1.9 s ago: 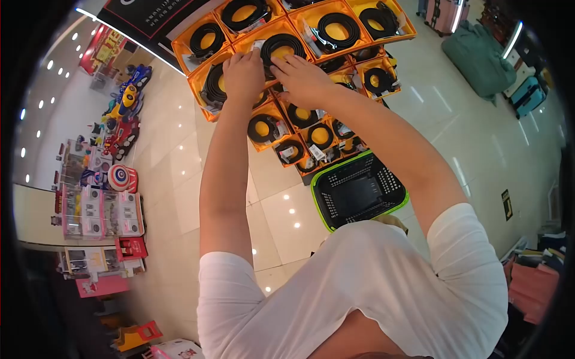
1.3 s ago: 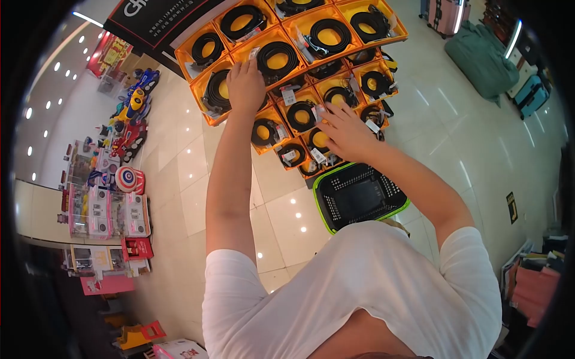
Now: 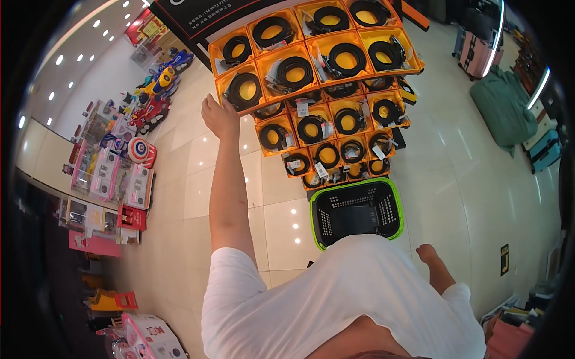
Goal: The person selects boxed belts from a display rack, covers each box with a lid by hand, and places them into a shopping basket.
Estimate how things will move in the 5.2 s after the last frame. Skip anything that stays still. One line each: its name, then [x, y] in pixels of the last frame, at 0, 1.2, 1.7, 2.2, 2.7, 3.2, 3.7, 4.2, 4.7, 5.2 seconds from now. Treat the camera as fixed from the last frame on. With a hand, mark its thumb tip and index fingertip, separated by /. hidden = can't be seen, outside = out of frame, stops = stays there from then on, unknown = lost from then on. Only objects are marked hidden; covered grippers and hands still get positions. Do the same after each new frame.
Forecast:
left hand: [224, 100]/[210, 95] [218, 108]/[225, 112] [226, 111]/[223, 109] [219, 103]/[221, 104] [218, 100]/[220, 103] [218, 96]/[217, 96] [222, 105]/[223, 107] [221, 104]/[224, 105] [219, 107]/[220, 107] [213, 107]/[215, 109]

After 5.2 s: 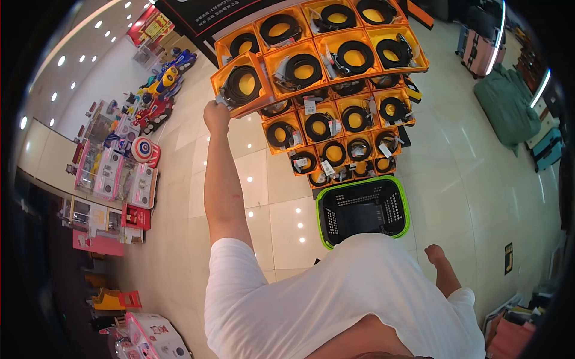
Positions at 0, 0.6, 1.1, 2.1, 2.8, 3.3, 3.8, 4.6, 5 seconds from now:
orange box with coiled black belt: [242, 85] [266, 97] [370, 170] [389, 188] [384, 188] [380, 190] [375, 195] hidden hidden
orange box lid with black lettering: hidden hidden [245, 91] [242, 86] [288, 121] [373, 174] [386, 167] stops
left hand: [220, 104]/[223, 105] [238, 119]/[240, 115] [320, 164]/[320, 160] [224, 104]/[218, 101] [247, 139]/[231, 134] [395, 214]/[403, 203] [353, 192]/[329, 157] [363, 211]/[354, 179] [356, 201]/[354, 182]
right hand: [427, 252]/[427, 253] [393, 179]/[389, 168] [396, 165]/[398, 148] [417, 184]/[417, 165] [413, 182]/[413, 164] [411, 181]/[408, 166] [419, 177]/[409, 161] [423, 167]/[411, 153] [423, 161]/[412, 146]

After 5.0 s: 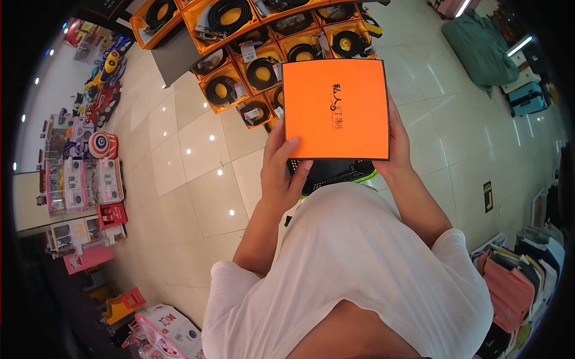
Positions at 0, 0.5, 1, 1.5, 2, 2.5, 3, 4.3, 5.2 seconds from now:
orange box lid with black lettering: [336, 109] [351, 107] [354, 111] [359, 123] [354, 126] [343, 134] [328, 144] [327, 159] [331, 166]
left hand: [307, 159]/[298, 138] [311, 159]/[305, 138] [310, 163]/[288, 122] [316, 156]/[303, 126] [320, 152]/[303, 127] [308, 146]/[303, 133] [303, 143]/[304, 131] [306, 166]/[295, 144] [318, 173]/[320, 174]
right hand: [390, 102]/[374, 83] [393, 105]/[380, 84] [410, 108]/[377, 92] [409, 120]/[384, 103] [406, 126]/[379, 111] [396, 125]/[379, 103] [385, 145]/[375, 110] [357, 156]/[353, 125] [349, 163]/[348, 167]

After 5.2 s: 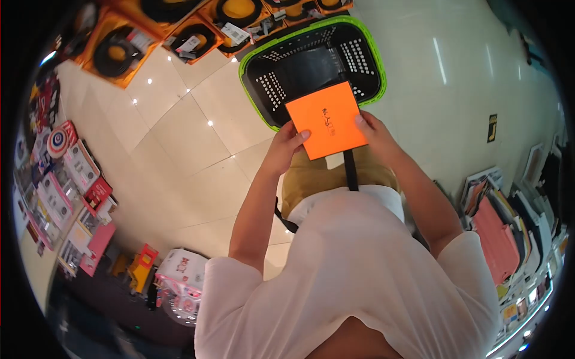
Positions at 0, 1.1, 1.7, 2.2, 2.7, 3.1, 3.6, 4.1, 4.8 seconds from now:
orange box lid with black lettering: [327, 120] [294, 75] [298, 73] [298, 73] [298, 73] [298, 73] [298, 73] [298, 73] hidden
left hand: [307, 131]/[308, 123] [294, 84]/[296, 84] [300, 86]/[300, 87] [285, 113]/[283, 103] unknown
right hand: [356, 115]/[352, 112] [361, 134]/[363, 125] [360, 136]/[362, 128] [400, 149]/[394, 110] unknown

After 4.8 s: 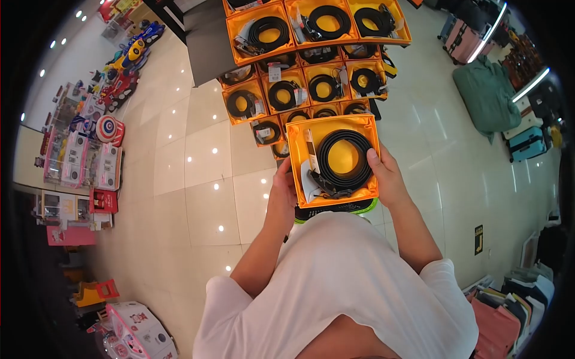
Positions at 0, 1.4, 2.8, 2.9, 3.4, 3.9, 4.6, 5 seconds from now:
orange box with coiled black belt: [334, 161] [336, 169] [355, 180] [359, 189] [356, 189] hidden hidden hidden
orange box lid with black lettering: hidden hidden [321, 150] [339, 170] [344, 180] [342, 185] [340, 185] [336, 173]
left hand: [275, 172]/[291, 157] [293, 172]/[315, 162] [296, 190]/[286, 155] [320, 210]/[320, 180] [316, 201]/[317, 168] [310, 176]/[302, 151] [315, 184]/[301, 159] [315, 174]/[288, 141]
right hand: [370, 149]/[363, 131] [373, 153]/[373, 142] [376, 154]/[369, 148] [373, 158]/[366, 150] [373, 160]/[365, 150] [372, 164]/[363, 152] [370, 175]/[362, 155] [372, 172]/[376, 143]

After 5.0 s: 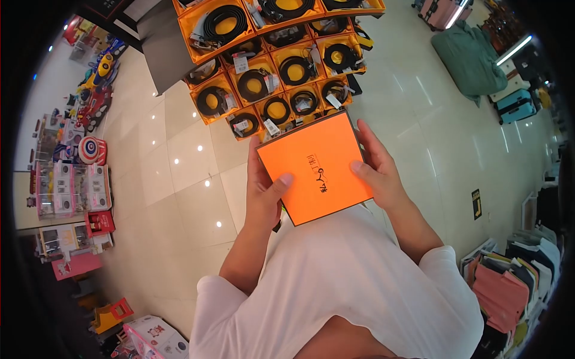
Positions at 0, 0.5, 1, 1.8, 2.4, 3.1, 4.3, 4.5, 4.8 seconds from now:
orange box lid with black lettering: [316, 167] [311, 159] [303, 160] [329, 169] [329, 175] [334, 166] stops
left hand: [291, 173]/[259, 138] [286, 167]/[284, 148] [275, 171]/[272, 151] [310, 180]/[304, 166] [320, 183]/[317, 183] [329, 172]/[326, 169] [309, 179]/[301, 177] [310, 180]/[308, 178] [316, 188]/[317, 187]
right hand: [356, 160]/[358, 126] [352, 157]/[354, 121] [344, 160]/[344, 120] [351, 155]/[351, 143] [355, 216]/[360, 214] [352, 218]/[354, 214] [350, 212]/[352, 208] [348, 213]/[350, 210] [349, 207]/[350, 205]

